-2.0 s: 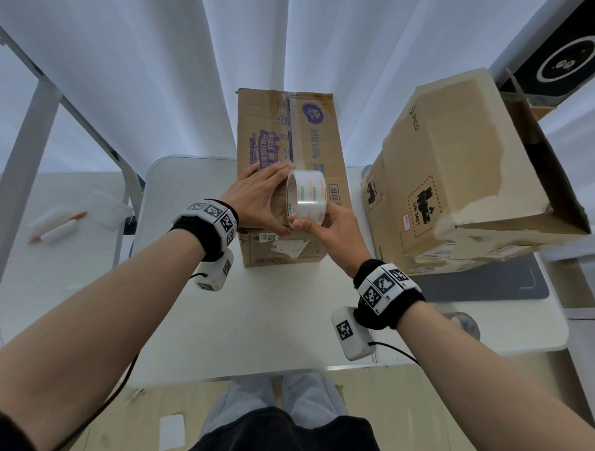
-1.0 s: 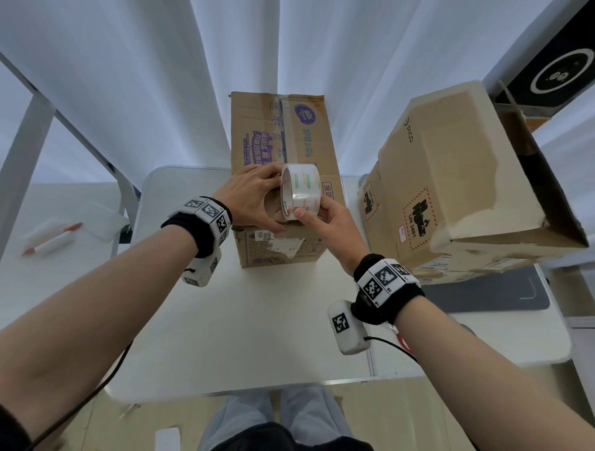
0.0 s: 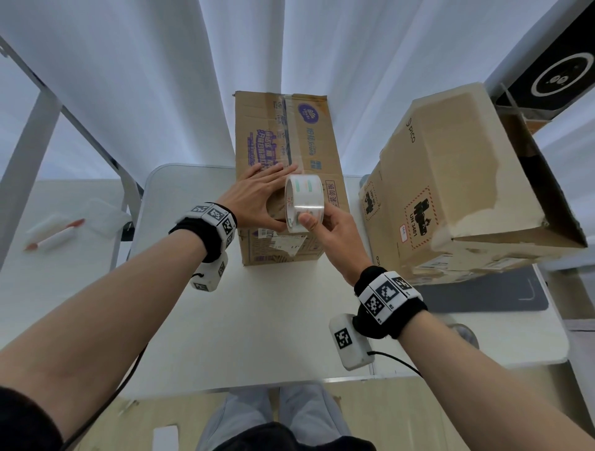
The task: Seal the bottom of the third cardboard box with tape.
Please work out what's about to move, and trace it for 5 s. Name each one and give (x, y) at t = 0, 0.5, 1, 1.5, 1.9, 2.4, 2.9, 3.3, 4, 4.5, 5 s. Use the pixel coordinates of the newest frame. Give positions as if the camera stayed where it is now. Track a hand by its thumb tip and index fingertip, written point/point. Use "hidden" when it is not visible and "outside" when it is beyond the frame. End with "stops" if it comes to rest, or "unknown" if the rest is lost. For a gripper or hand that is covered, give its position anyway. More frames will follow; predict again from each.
clear packing tape roll: (304, 203) (308, 220) (306, 222) (306, 222) (307, 218) (307, 218) (305, 228) (306, 241) (300, 248) stops
left hand: (290, 227)/(298, 169) (292, 227)/(300, 169) (292, 230)/(299, 173) (293, 221)/(303, 187) (284, 226)/(308, 174) (293, 219)/(306, 181) (294, 214)/(308, 190) (290, 214)/(311, 191) (284, 227)/(310, 191) (284, 224)/(274, 235) (304, 232)/(310, 232)
right hand: (302, 212)/(299, 203) (305, 208)/(297, 210) (304, 211)/(296, 212) (304, 214)/(295, 211) (306, 212)/(297, 210) (305, 214)/(297, 210) (302, 226)/(294, 228) (303, 241)/(293, 243) (300, 245)/(283, 257) (296, 253)/(289, 252) (345, 284)/(346, 289)

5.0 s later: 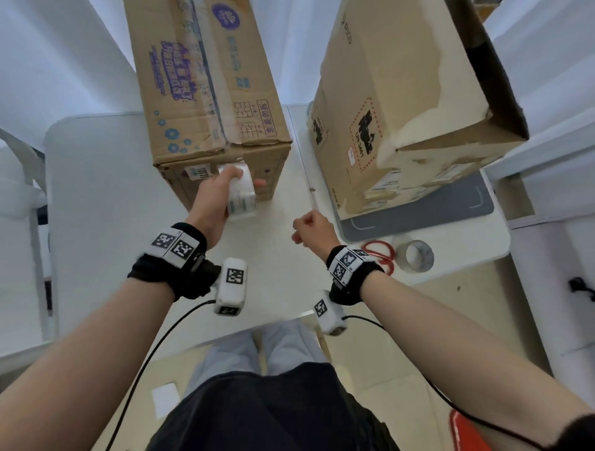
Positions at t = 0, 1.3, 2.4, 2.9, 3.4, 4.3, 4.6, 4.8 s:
clear packing tape roll: (239, 191) (241, 190) (229, 203) (229, 207) (227, 211) (238, 247) (255, 250) (271, 250)
red-handled scissors: (374, 255) (351, 252) (294, 179) (282, 173) (276, 171) (292, 218) (322, 254) (331, 259)
left hand: (240, 171)/(249, 171) (239, 171)/(257, 174) (228, 181)/(242, 187) (228, 182)/(243, 193) (226, 184)/(240, 195) (239, 219)/(247, 229) (254, 223)/(265, 234) (269, 227)/(280, 238)
right hand: (300, 222)/(302, 227) (352, 262)/(361, 252) (274, 188)/(288, 195) (267, 184)/(281, 196) (265, 187)/(281, 196) (288, 241)/(301, 229) (324, 271)/(325, 243) (328, 274)/(338, 249)

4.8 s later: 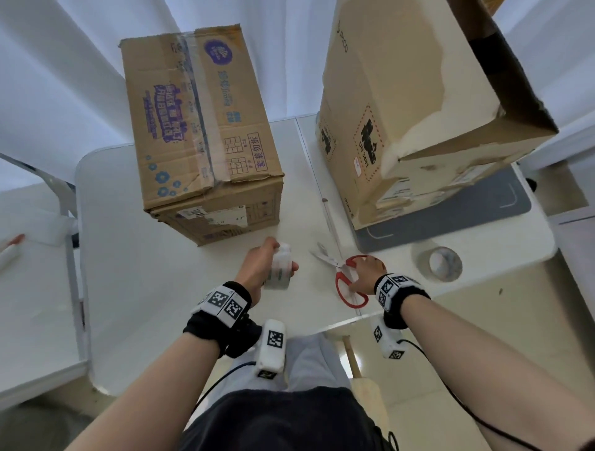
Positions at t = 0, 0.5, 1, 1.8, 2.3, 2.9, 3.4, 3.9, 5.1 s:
clear packing tape roll: (280, 267) (324, 253) (334, 248) (327, 250) (327, 250) (325, 240) (336, 240) (346, 245) hidden
red-handled scissors: (345, 272) (372, 273) (372, 287) stops
left hand: (276, 244)/(289, 254) (336, 262)/(331, 255) (337, 257)/(318, 236) (321, 238)/(323, 232) (313, 230)/(323, 217) (314, 229)/(306, 220) (320, 231)/(307, 221) (334, 243)/(318, 244) (241, 223)/(240, 220)
right hand: (344, 287)/(355, 260) (375, 276)/(387, 265) (335, 246)/(329, 250) (325, 252)/(320, 251) (321, 259)/(317, 246) (317, 258)/(318, 240) (324, 257)/(326, 245) (335, 263)/(337, 254) (284, 190)/(278, 197)

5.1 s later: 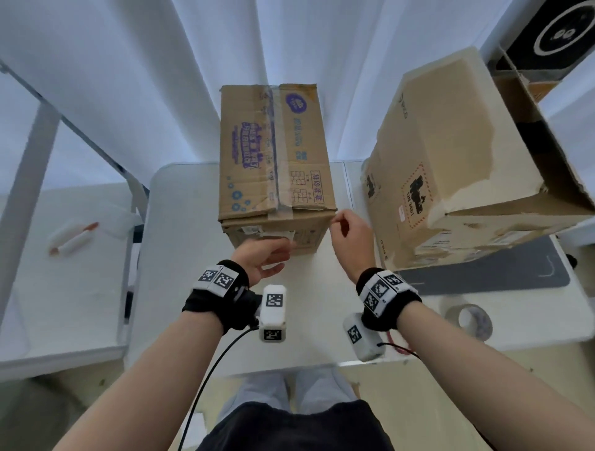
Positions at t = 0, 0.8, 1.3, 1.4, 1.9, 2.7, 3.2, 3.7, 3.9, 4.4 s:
cardboard box with purple print: (276, 167) (276, 167) (276, 167) (276, 167) (276, 167) (276, 167) (268, 158) (260, 154) (239, 153) (245, 173)
left hand: (294, 245)/(291, 243) (265, 201)/(268, 179) (272, 217)/(268, 208) (273, 215)/(270, 210) (271, 213)/(276, 201) (280, 207)/(269, 214) (279, 207)/(258, 147) (281, 194)/(245, 147) (250, 195)/(219, 148) (187, 193)/(198, 203)
right hand: (335, 224)/(329, 229) (306, 197)/(278, 179) (285, 218)/(282, 203) (284, 215)/(284, 204) (284, 212)/(280, 201) (276, 203)/(279, 200) (276, 202)/(304, 153) (327, 188)/(323, 191) (306, 205)/(306, 215) (304, 190)/(306, 201)

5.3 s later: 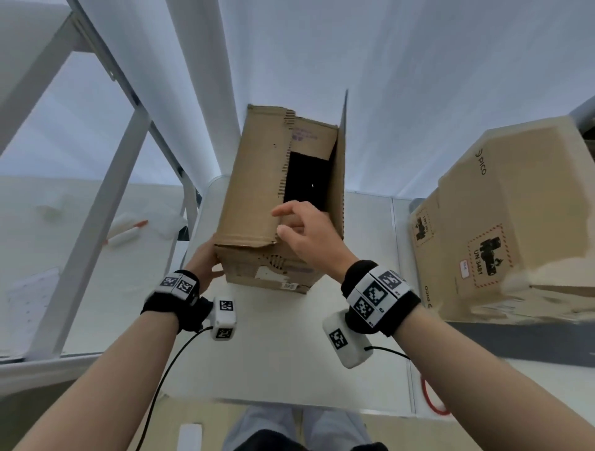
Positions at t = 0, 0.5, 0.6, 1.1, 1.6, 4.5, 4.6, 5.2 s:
cardboard box with purple print: (282, 200) (287, 205) (288, 211) (250, 230) (237, 199) (217, 190) stops
Pico cardboard box with open flaps: (513, 225) (513, 225) (513, 225) (513, 225) (513, 225) (346, 230) (344, 228) (335, 224)
left hand: (225, 234)/(236, 236) (284, 234)/(244, 183) (284, 247)/(243, 193) (243, 244)/(198, 214) (234, 214)/(188, 178) unknown
right hand: (280, 223)/(273, 212) (297, 206)/(333, 180) (286, 223)/(324, 192) (270, 264)/(287, 210) (246, 226)/(274, 173) (428, 210)/(423, 207) (420, 214)/(417, 207) (379, 212)/(378, 201)

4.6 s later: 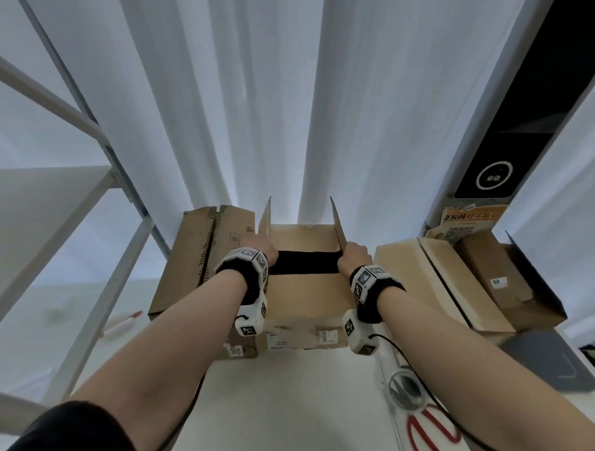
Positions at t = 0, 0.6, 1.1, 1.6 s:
right hand: (347, 260)/(347, 257) (326, 266)/(326, 260) (409, 251)/(413, 248) (465, 293)/(483, 293)

